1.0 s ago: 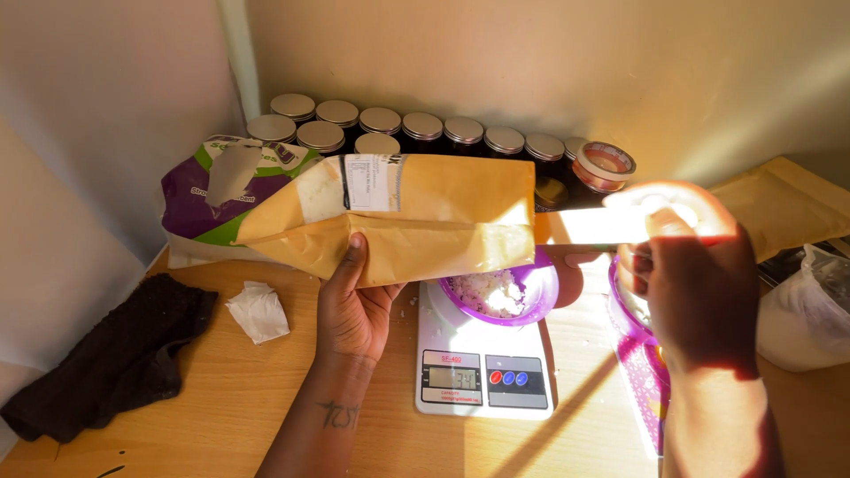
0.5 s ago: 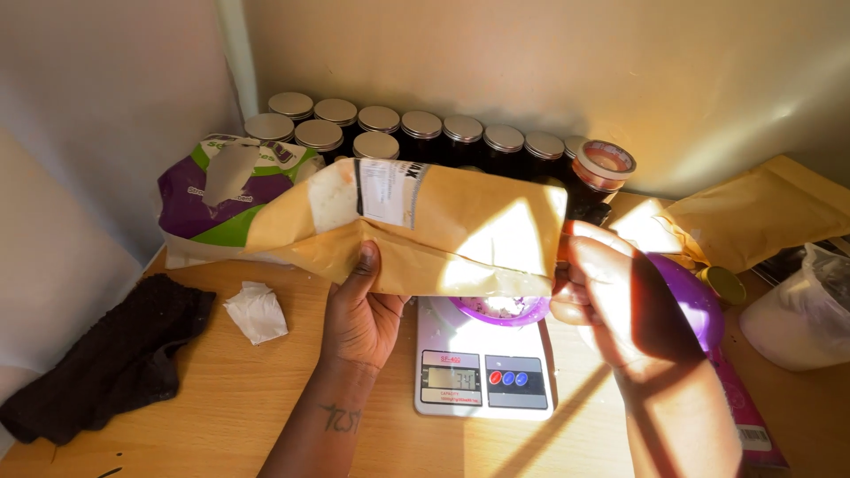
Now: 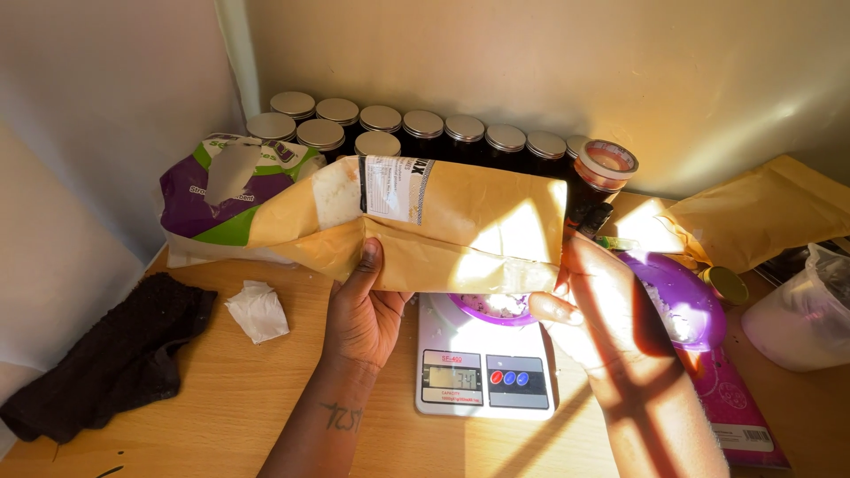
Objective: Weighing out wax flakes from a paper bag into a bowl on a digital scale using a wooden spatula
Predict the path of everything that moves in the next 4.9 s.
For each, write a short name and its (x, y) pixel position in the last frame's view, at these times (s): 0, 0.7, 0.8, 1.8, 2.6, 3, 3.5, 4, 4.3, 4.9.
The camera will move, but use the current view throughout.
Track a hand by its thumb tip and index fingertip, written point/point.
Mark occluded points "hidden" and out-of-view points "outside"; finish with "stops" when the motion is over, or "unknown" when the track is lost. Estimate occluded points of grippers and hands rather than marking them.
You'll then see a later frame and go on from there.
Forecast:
brown paper wax bag: (414, 226) (386, 214) (364, 207) (347, 208) (351, 213) (351, 211) (352, 212) (369, 214) (373, 214) (381, 216)
flat wooden spatula: (554, 235) (544, 222) (555, 216) (560, 256) (630, 209) (657, 202) (657, 204) (676, 192) (565, 214) (546, 224)
left hand: (372, 236)/(367, 217) (345, 235)/(346, 209) (327, 231)/(332, 205) (320, 231)/(306, 208) (325, 231)/(303, 207) (323, 230)/(309, 208) (324, 232)/(309, 210) (335, 233)/(327, 207) (336, 233)/(333, 208) (341, 234)/(339, 210)
right hand: (540, 244)/(533, 226) (589, 220)/(566, 212) (597, 227)/(583, 205) (581, 251)/(569, 234) (679, 206)/(669, 182) (721, 181)/(708, 175) (716, 182)/(707, 176) (749, 182)/(732, 176) (629, 206)/(603, 188) (608, 220)/(628, 299)

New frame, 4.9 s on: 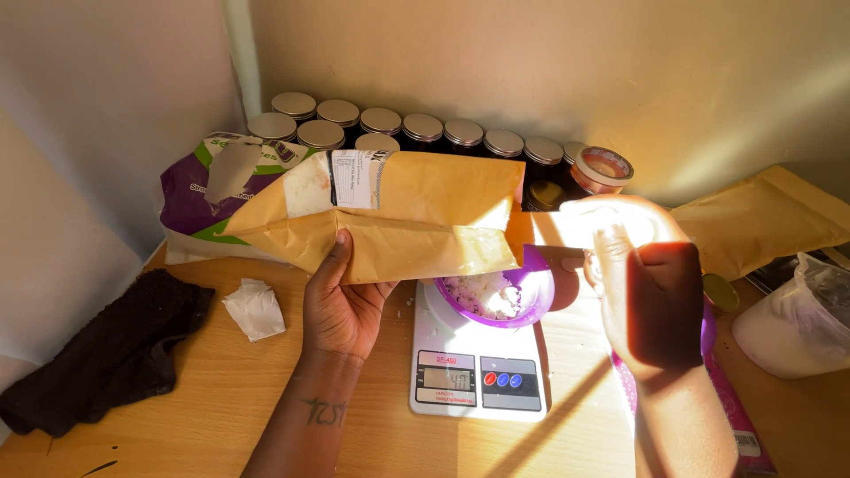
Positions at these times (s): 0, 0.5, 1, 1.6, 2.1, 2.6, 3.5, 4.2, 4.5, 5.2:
brown paper wax bag: (382, 216) (422, 233) (409, 226) (366, 211) (351, 209) (355, 212) (399, 230) (407, 234) (401, 230) (344, 205)
flat wooden spatula: (545, 228) hidden hidden (577, 204) (577, 227) (666, 221) (532, 242) hidden hidden (553, 213)
left hand: (343, 234)/(342, 211) (375, 240)/(368, 217) (369, 239)/(355, 212) (329, 232)/(332, 207) (322, 231)/(294, 206) (326, 233)/(311, 207) (349, 235)/(355, 218) (382, 248)/(361, 215) (380, 248)/(353, 215) (321, 233)/(316, 207)
right hand: (605, 226)/(623, 303) (570, 259)/(565, 256) (557, 252)/(556, 260) (674, 224)/(651, 225) (632, 260)/(656, 302) (769, 208)/(745, 214) (556, 240)/(532, 248) (575, 259)/(551, 256) (557, 266)/(555, 266) (639, 300)/(635, 286)

